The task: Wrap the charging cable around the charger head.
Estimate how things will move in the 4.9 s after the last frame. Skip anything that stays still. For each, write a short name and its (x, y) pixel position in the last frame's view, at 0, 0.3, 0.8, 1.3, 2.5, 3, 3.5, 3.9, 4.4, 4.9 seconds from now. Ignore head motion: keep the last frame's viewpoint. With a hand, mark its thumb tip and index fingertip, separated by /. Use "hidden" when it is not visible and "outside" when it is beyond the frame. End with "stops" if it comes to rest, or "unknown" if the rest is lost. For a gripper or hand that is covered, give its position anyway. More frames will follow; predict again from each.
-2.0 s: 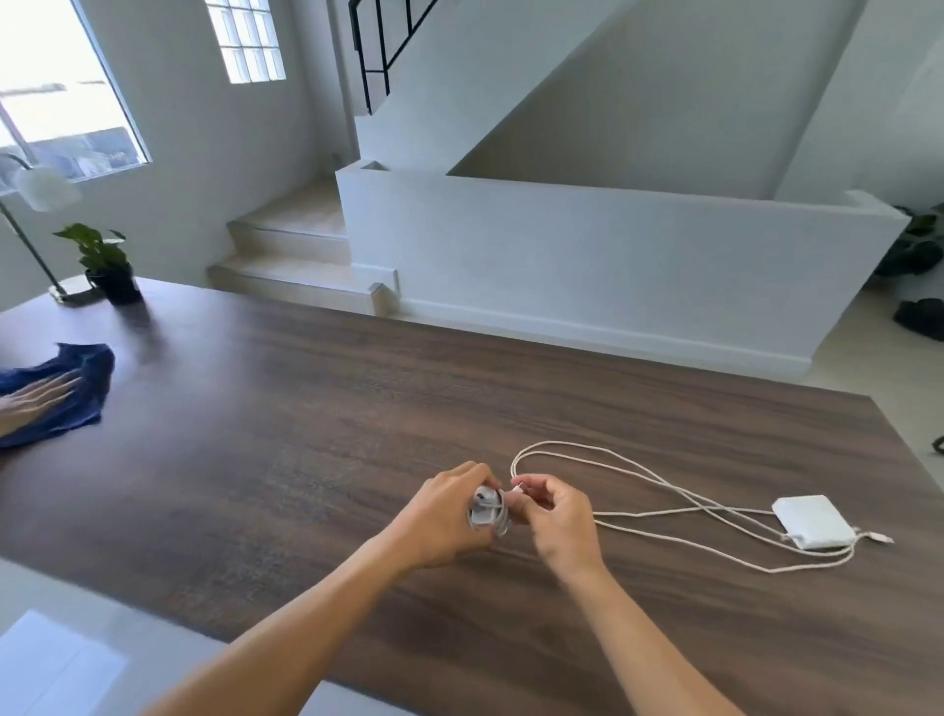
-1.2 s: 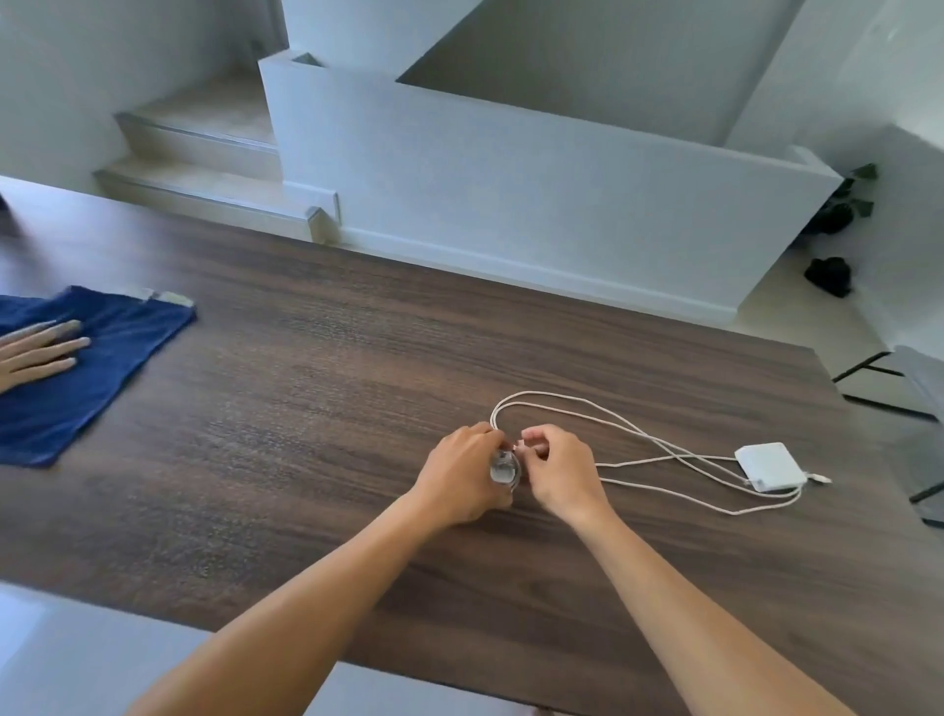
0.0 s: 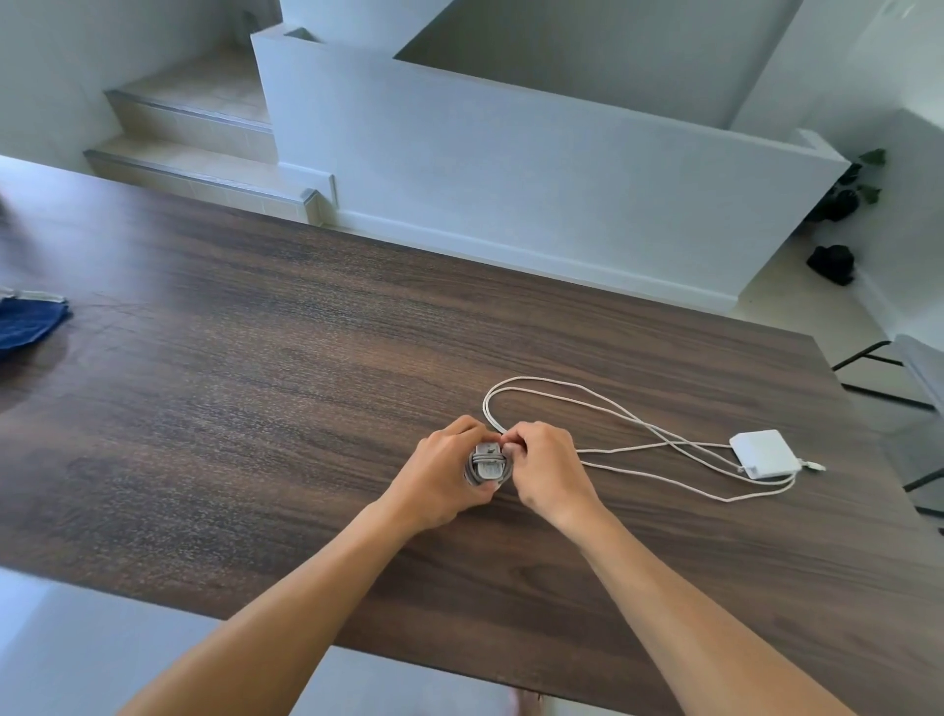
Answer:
small white charger with coiled cable: (488, 462) (489, 463) (480, 459) (477, 458) (466, 460) (465, 462) (461, 458) (458, 460) (454, 470) (446, 471)
left hand: (495, 484)/(503, 444) (497, 483)/(501, 443) (491, 481)/(495, 438) (491, 480)/(492, 436) (478, 480)/(478, 435) (475, 483)/(476, 435) (472, 477)/(469, 430) (476, 482)/(469, 437) (471, 491)/(459, 457) (470, 487)/(453, 457)
right hand: (512, 444)/(498, 447) (514, 440)/(515, 420) (501, 455)/(492, 440) (504, 438)/(495, 443) (486, 445)/(477, 446) (480, 443)/(482, 442) (480, 454)/(476, 439) (478, 449)/(472, 449) (467, 466)/(469, 463) (455, 463)/(460, 469)

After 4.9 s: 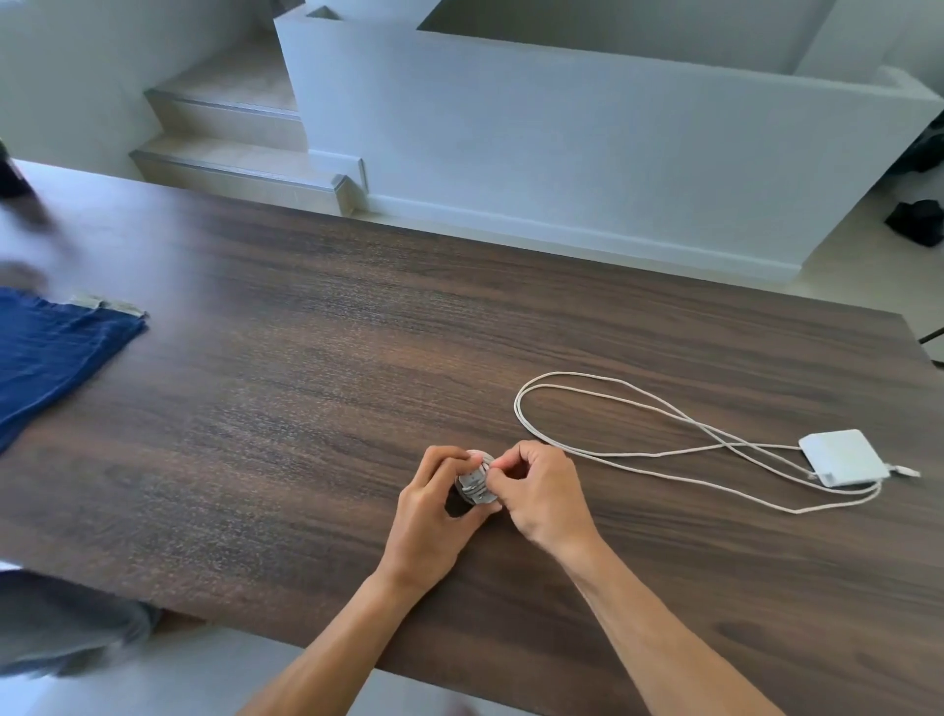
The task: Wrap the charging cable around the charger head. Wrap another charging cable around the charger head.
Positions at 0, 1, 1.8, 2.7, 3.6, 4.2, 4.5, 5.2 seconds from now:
small white charger with coiled cable: (475, 481) (491, 482) (491, 480) (468, 448) (430, 484) (414, 482) stops
left hand: (501, 499)/(483, 466) (507, 500)/(496, 461) (507, 501)/(498, 460) (478, 470)/(462, 426) (419, 527)/(406, 462) (624, 404)/(637, 411) (751, 433)/(755, 431) (860, 475)/(822, 427)
right hand: (485, 473)/(491, 479) (501, 470)/(505, 464) (494, 471)/(488, 452) (487, 476)/(486, 432) (467, 508)/(460, 460) (660, 411)/(653, 430) (884, 436)/(866, 423) (886, 488)/(889, 458)

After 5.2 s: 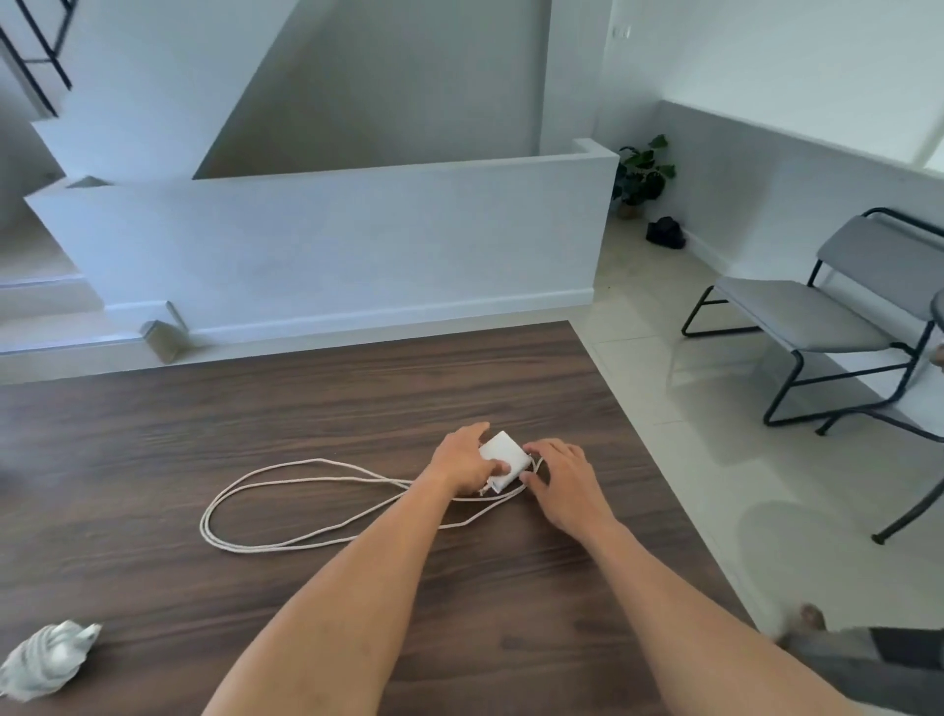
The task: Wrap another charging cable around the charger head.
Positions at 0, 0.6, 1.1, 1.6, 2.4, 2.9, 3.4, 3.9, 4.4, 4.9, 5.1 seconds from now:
large square white charger with cable: (504, 459) (438, 88) outside outside (328, 6) (313, 125) (292, 101) (327, 90) (347, 102) (360, 100) (377, 116)
left hand: (507, 469)/(487, 437) (448, 101)/(434, 96) outside (343, 11)/(311, 12) outside/(357, 6) (333, 116)/(313, 123) (308, 92)/(281, 103) (329, 59)/(314, 96) (335, 64)/(330, 97) (340, 68)/(358, 109) (357, 71)/(390, 126)
right hand: (523, 473)/(526, 446) (451, 178)/(426, 200) outside/(454, 57) outside (415, 98)/(396, 124) outside/(379, 46) (341, 69)/(357, 128) (383, 196)/(369, 215) (404, 212)/(391, 217) (423, 216)/(400, 218) (405, 203)/(382, 214)

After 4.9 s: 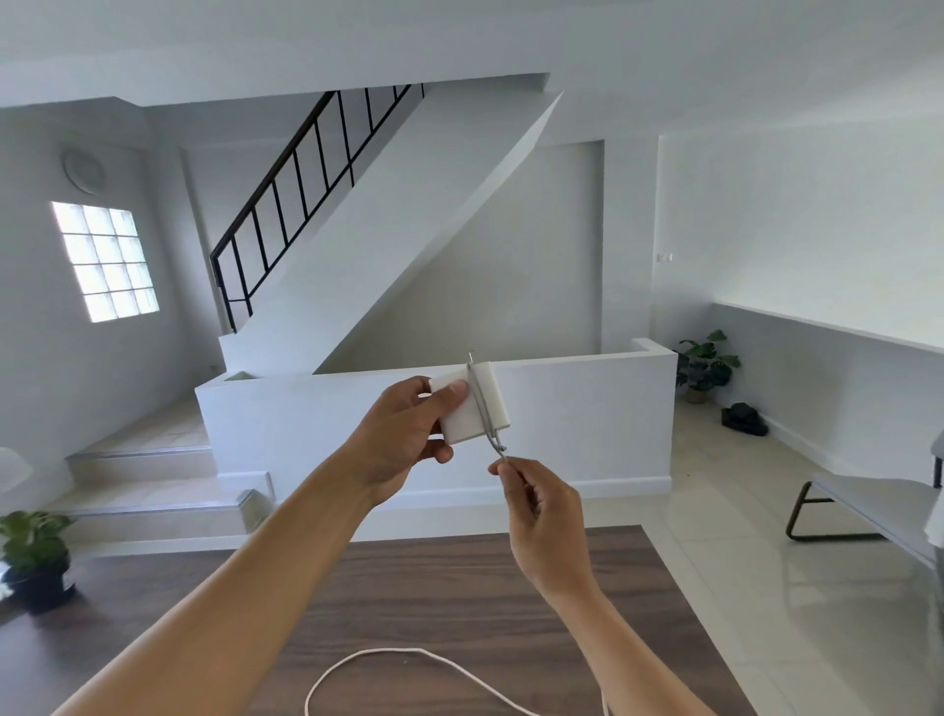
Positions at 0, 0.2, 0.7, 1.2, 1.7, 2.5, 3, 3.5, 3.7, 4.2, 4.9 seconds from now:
large square white charger with cable: (472, 403) (482, 416) (462, 477) (465, 452) (461, 446) (464, 418) (462, 447) (442, 475) (442, 466) (438, 466) (419, 451)
left hand: (462, 386)/(467, 399) (474, 396)/(488, 415) (471, 466)/(465, 447) (467, 431)/(447, 429) (458, 426)/(449, 427) (457, 398)/(455, 415) (459, 423)/(465, 432) (448, 449)/(441, 450) (452, 444)/(438, 445) (444, 442)/(430, 439) (418, 428)/(400, 436)
right hand: (506, 467)/(490, 467) (494, 458)/(478, 466) (495, 426)/(489, 442) (498, 435)/(495, 445) (486, 435)/(491, 456) (489, 472)/(478, 486) (493, 460)/(486, 479) (482, 425)/(479, 443) (478, 421)/(478, 439) (494, 406)/(485, 423) (449, 474)/(443, 495)

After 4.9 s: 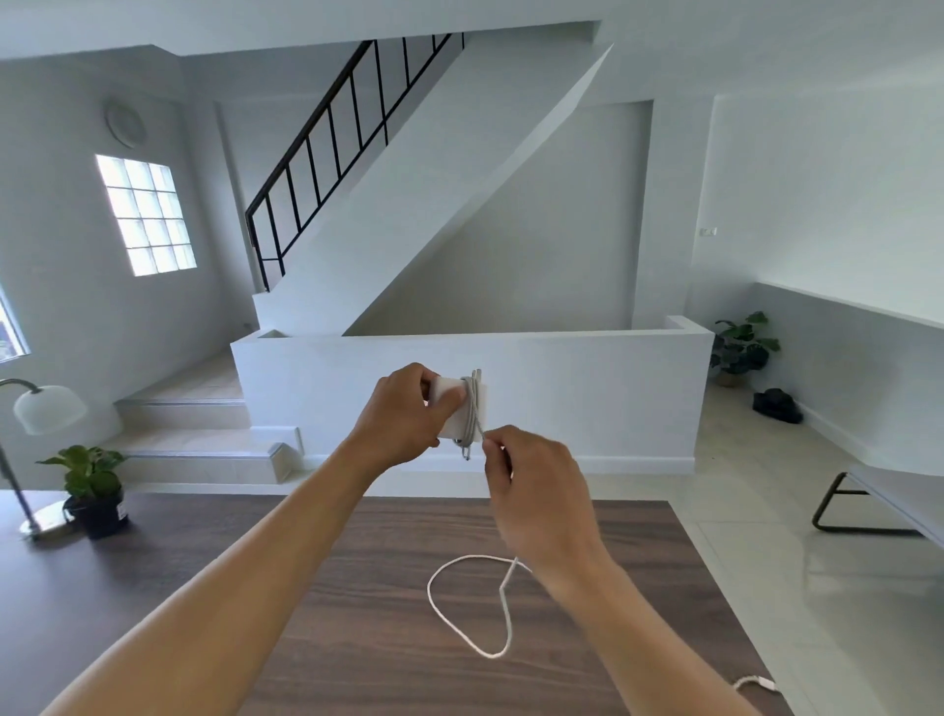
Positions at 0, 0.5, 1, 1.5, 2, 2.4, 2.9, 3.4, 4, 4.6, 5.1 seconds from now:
large square white charger with cable: (462, 409) (477, 407) (479, 446) (463, 473) (459, 453) (456, 407) (480, 391) (453, 474) (438, 419) (488, 328) (465, 400)
left hand: (460, 386)/(441, 393) (471, 382)/(463, 406) (479, 421)/(483, 427) (473, 454)/(473, 438) (461, 428)/(445, 424) (454, 378)/(439, 399) (467, 360)/(471, 388) (468, 444)/(461, 435) (451, 391)/(428, 397) (479, 299)/(473, 326) (472, 374)/(463, 368)
right hand: (494, 433)/(485, 453) (479, 457)/(456, 463) (500, 453)/(504, 478) (498, 429)/(500, 451) (492, 425)/(490, 446) (471, 440)/(468, 469) (481, 446)/(465, 462) (488, 416)/(483, 431) (471, 426)/(468, 462) (491, 387)/(474, 392) (502, 339)/(497, 358)

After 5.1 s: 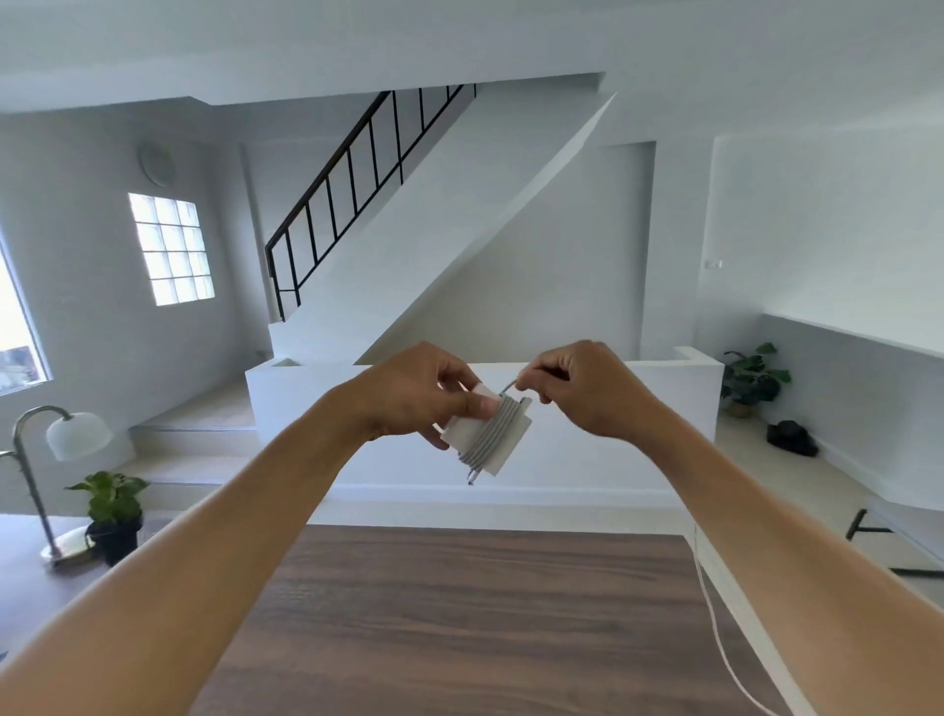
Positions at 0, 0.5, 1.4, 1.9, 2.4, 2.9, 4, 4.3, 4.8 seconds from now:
large square white charger with cable: (488, 431) (486, 360) (526, 348) (488, 434) (478, 414) (479, 406) (493, 483) (486, 444) (528, 471)
left hand: (495, 407)/(486, 401) (501, 336)/(475, 338) (510, 316)/(519, 339) (504, 407)/(489, 401) (488, 387)/(475, 388) (466, 384)/(462, 400) (503, 449)/(495, 451) (483, 414)/(473, 429) (508, 452)/(516, 468)
right hand: (522, 374)/(517, 392) (519, 329)/(531, 362) (535, 395)/(521, 417) (536, 367)/(527, 387) (523, 373)/(518, 402) (494, 431)/(481, 443) (524, 424)/(516, 440) (510, 431)/(508, 454) (531, 524)/(521, 536)

